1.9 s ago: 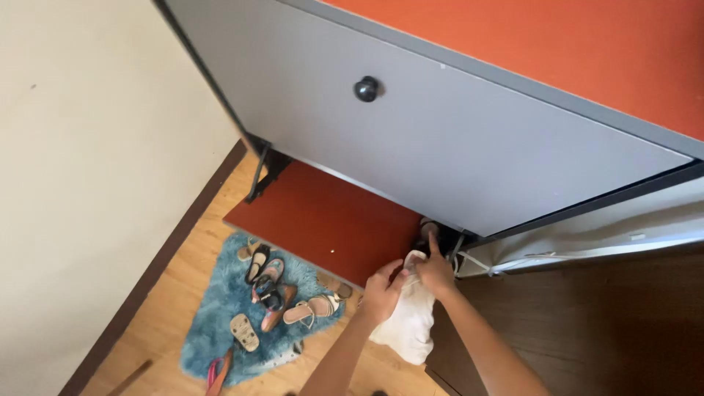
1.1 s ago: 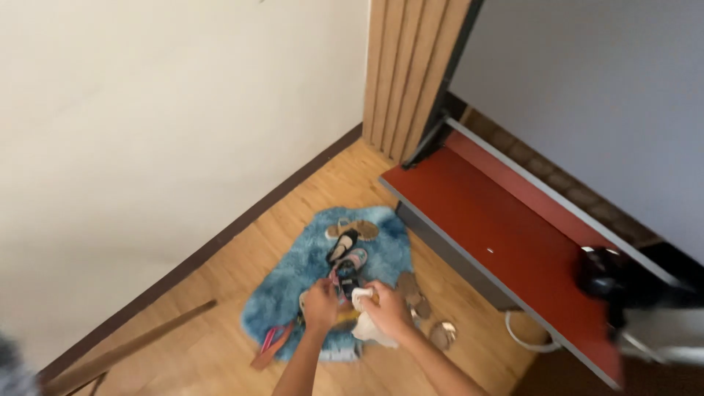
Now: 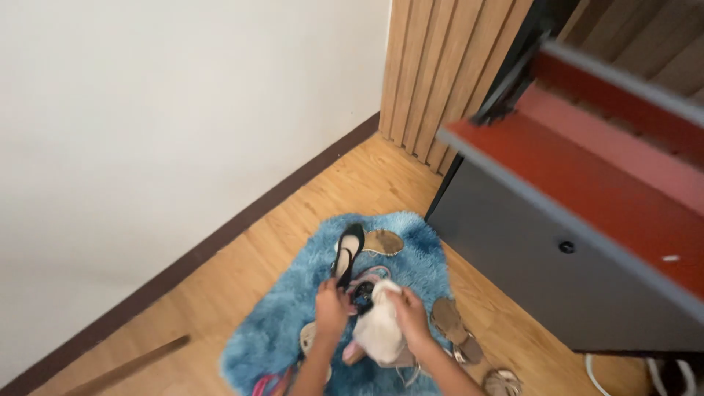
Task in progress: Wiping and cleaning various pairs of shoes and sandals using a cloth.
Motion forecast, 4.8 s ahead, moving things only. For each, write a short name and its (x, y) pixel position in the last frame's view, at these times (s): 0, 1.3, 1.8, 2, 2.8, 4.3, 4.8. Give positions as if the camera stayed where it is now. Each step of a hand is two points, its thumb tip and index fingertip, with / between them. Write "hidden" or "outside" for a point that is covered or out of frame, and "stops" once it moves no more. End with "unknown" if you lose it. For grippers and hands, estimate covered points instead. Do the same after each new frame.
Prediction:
white cloth with yellow straps: (380, 324) outside hidden hidden hidden outside hidden
right hand: (390, 294)/(388, 295) outside unknown

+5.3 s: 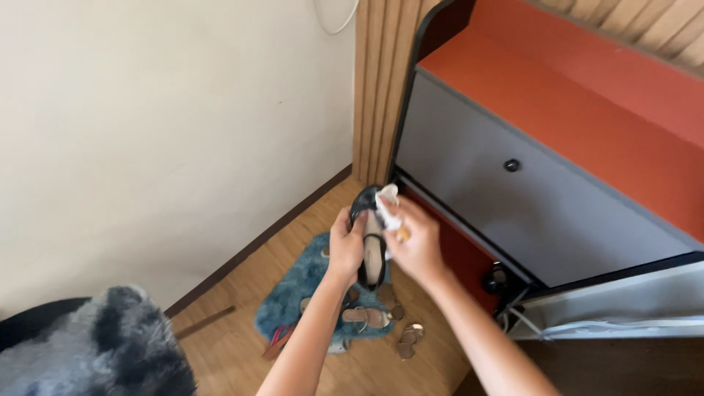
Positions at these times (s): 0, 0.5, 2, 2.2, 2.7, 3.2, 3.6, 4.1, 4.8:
white cloth with yellow straps: (389, 211) (393, 214) (351, 195) (354, 227) (379, 198) (379, 257) (381, 256) (337, 190) (342, 175)
black buckle-strap shoe: (370, 236) (366, 227) (347, 203) (351, 201) (361, 214) (348, 201) (340, 197) (320, 197) (331, 172)
left hand: (364, 215)/(369, 210) (358, 210)/(356, 198) (356, 178)/(359, 172) (363, 179)/(363, 171) (354, 187)/(364, 173) (325, 186)/(353, 182) (292, 191)/(341, 176) (298, 180)/(331, 179) (322, 155)/(335, 168)
right hand: (382, 228)/(381, 207) (374, 205)/(392, 210) (340, 191)/(336, 180) (347, 219)/(340, 203) (370, 182)/(366, 176) (359, 242)/(368, 208) (371, 223)/(386, 208) (336, 200)/(333, 182) (341, 192)/(340, 176)

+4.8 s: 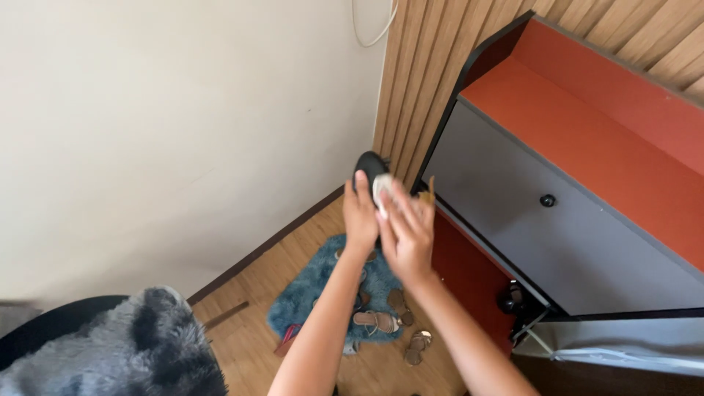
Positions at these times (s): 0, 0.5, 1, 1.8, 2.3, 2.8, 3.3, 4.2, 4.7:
white cloth with yellow straps: (383, 192) (378, 241) (384, 261) (419, 263) (403, 218) (420, 188) (417, 206) (463, 241) (412, 306)
black buckle-strap shoe: (370, 187) (355, 207) (350, 223) (381, 213) (384, 208) (410, 235) (413, 250) (404, 255) (409, 282)
left hand: (365, 171)/(372, 181) (331, 182)/(352, 190) (312, 206)/(346, 211) (377, 199)/(386, 198) (378, 203)/(385, 194) (394, 208)/(403, 205) (401, 221)/(400, 220) (398, 226)/(404, 240) (411, 267)/(397, 279)
right hand: (380, 208)/(382, 194) (371, 208)/(365, 205) (366, 251)/(375, 220) (418, 198)/(421, 220) (388, 224)/(393, 208) (415, 188)/(420, 182) (414, 218)/(411, 204) (448, 215)/(450, 205) (409, 316)/(416, 307)

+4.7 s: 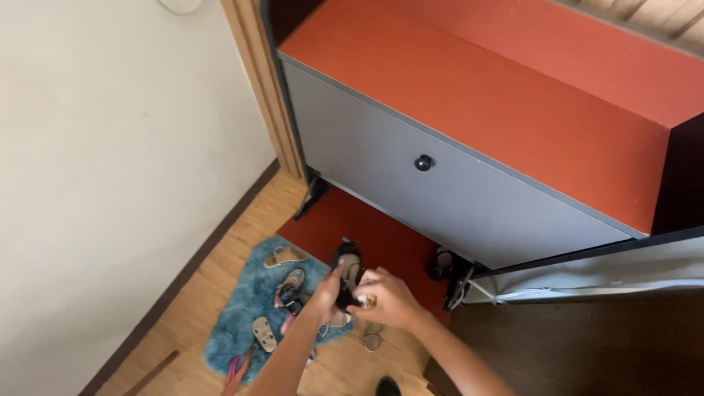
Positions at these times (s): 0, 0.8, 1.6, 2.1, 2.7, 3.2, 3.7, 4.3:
white cloth with yellow straps: (354, 299) (420, 307) (319, 356) (330, 326) (334, 331) (340, 342) (313, 354) (133, 261)
black buckle-strap shoe: (348, 273) (431, 254) (460, 232) stops
pink and blue child's sneaker: (292, 319) (292, 319) (292, 319) (311, 306) (289, 303) (282, 306) (214, 314) (146, 248)
left hand: (348, 254)/(342, 268) (295, 353)/(303, 350) (298, 323)/(299, 318) (312, 322)/(306, 317) (291, 318)/(290, 308) (273, 316)/(283, 298) (285, 321)/(189, 271) (270, 251)/(243, 211)
right hand: (353, 311)/(360, 299) (429, 263)/(440, 272) (312, 326)/(313, 321) (319, 314)/(319, 310) (322, 316)/(322, 310) (312, 305)/(323, 283) (306, 280)/(300, 281) unknown

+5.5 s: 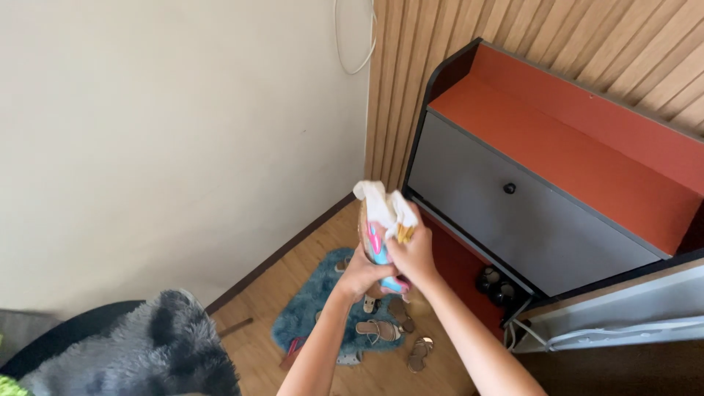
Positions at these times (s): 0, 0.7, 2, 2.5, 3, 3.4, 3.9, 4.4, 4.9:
white cloth with yellow straps: (387, 211) (397, 214) (439, 197) (449, 201) (377, 211) (375, 211) (381, 204) (388, 227) (397, 180)
pink and blue child's sneaker: (380, 249) (384, 252) (393, 231) (399, 230) (403, 200) (402, 195) (366, 233) (363, 214) (367, 230)
left hand: (408, 276)/(392, 244) (413, 280)/(402, 249) (375, 243)/(377, 247) (379, 227)/(375, 234) (364, 230)/(355, 227) (360, 224)/(360, 224) (354, 219)/(359, 224) (351, 226)/(350, 234) (364, 231)/(347, 238)
right hand: (376, 231)/(391, 201) (393, 234)/(406, 210) (402, 202)/(438, 190) (415, 200)/(448, 192) (376, 240)/(380, 214) (377, 242)/(378, 214) (372, 245)/(379, 213) (378, 258)/(388, 235) (391, 198)/(402, 178)

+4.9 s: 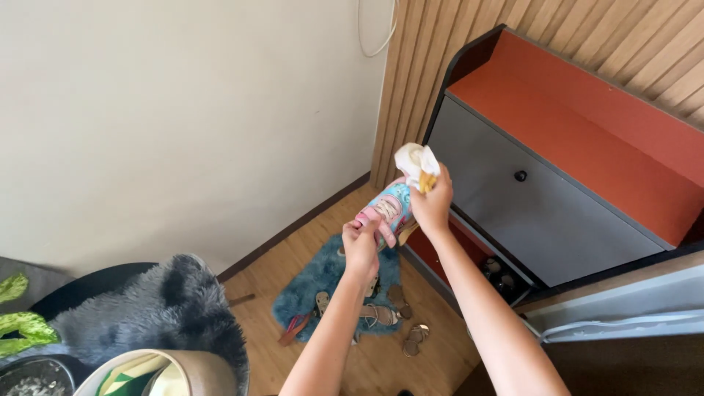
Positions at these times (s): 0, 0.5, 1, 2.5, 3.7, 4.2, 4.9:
white cloth with yellow straps: (417, 166) (421, 163) (404, 164) (381, 202) (412, 180) (403, 187) (413, 193)
pink and blue child's sneaker: (385, 213) (393, 211) (391, 208) (349, 187) (368, 200) (370, 211) (385, 208)
left hand: (382, 214)/(365, 220) (386, 213)/(366, 218) (396, 209)/(371, 188) (342, 195)/(332, 188) (355, 189)/(328, 175) (392, 209)/(375, 193) (409, 238)/(414, 242)
right hand: (410, 184)/(423, 164) (420, 179)/(429, 160) (405, 184)/(409, 155) (380, 224)/(388, 200) (400, 193)/(422, 183) (403, 202)/(415, 190) (418, 214)/(424, 193)

